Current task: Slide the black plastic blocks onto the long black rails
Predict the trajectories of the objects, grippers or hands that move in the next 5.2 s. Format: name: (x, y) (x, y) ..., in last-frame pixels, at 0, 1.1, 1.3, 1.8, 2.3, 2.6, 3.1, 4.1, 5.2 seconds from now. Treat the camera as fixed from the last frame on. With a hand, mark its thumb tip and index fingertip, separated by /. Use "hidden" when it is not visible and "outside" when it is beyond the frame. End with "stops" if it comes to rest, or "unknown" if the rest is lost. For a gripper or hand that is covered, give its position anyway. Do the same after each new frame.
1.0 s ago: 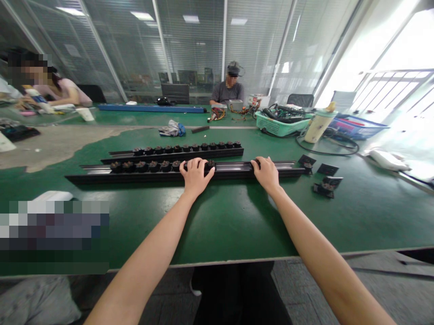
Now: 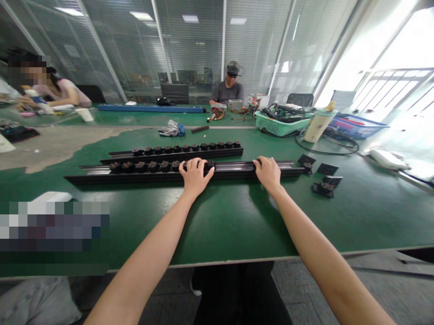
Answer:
right hand: (256, 160)/(254, 164) (255, 161)/(257, 161) (255, 161)/(257, 161) (258, 160)/(259, 161) (257, 161)/(259, 162) (257, 162)/(260, 162) (260, 162)/(263, 162) stops

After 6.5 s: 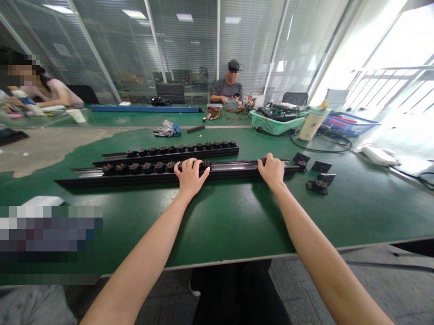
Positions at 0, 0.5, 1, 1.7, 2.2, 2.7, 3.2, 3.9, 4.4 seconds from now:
black plastic block: (264, 162) (266, 162) (268, 162) (269, 162) (269, 162) (269, 162) (269, 162) (273, 162) (275, 162)
right hand: (261, 161)/(264, 161) (263, 161)/(267, 161) (264, 161)/(269, 160) (266, 161)/(270, 160) (266, 161)/(270, 160) (266, 161)/(270, 160) (266, 161)/(270, 160) (269, 161)/(273, 161) (271, 161)/(275, 161)

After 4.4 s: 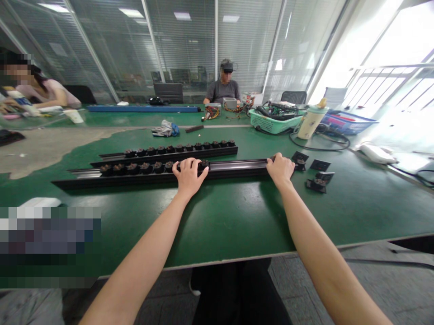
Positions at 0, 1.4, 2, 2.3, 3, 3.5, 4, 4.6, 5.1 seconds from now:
black plastic block: (274, 161) (277, 161) (280, 160) (280, 160) (282, 160) (282, 160) (285, 160) (287, 159) (288, 160)
right hand: (270, 160)/(274, 160) (274, 160)/(279, 160) (276, 160)/(281, 160) (277, 160)/(281, 159) (278, 160)/(283, 159) (279, 159)/(284, 159) (280, 160)/(285, 159) stops

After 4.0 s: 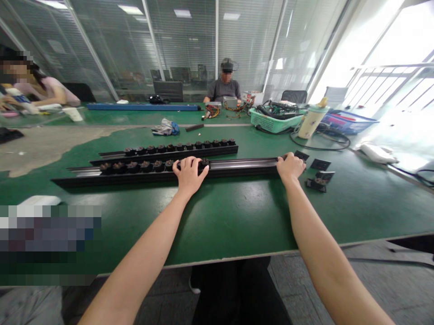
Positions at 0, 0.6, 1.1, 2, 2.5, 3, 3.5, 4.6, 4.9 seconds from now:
black plastic block: (285, 159) (287, 159) (288, 159) (292, 159) (295, 159) (295, 159) (297, 159) stops
right hand: (280, 159)/(285, 158) (283, 159)/(286, 158) (284, 159)/(287, 157) (289, 160)/(292, 156) (292, 160)/(294, 155) (292, 159)/(294, 156) (293, 159)/(297, 155) (288, 155)/(295, 158) (290, 154)/(294, 158)

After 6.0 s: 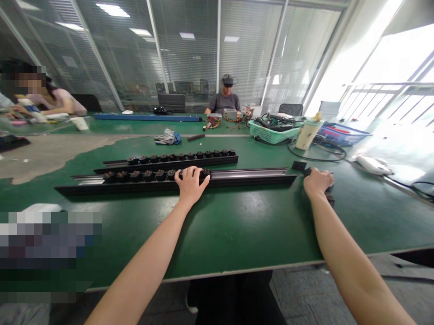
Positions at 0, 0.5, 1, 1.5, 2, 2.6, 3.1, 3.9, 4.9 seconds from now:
right hand: (309, 176)/(307, 172) (279, 167)/(276, 163) (207, 174)/(209, 171) (202, 174)/(204, 172) (204, 174)/(206, 172) (206, 173)/(207, 172) (209, 173)/(210, 172) stops

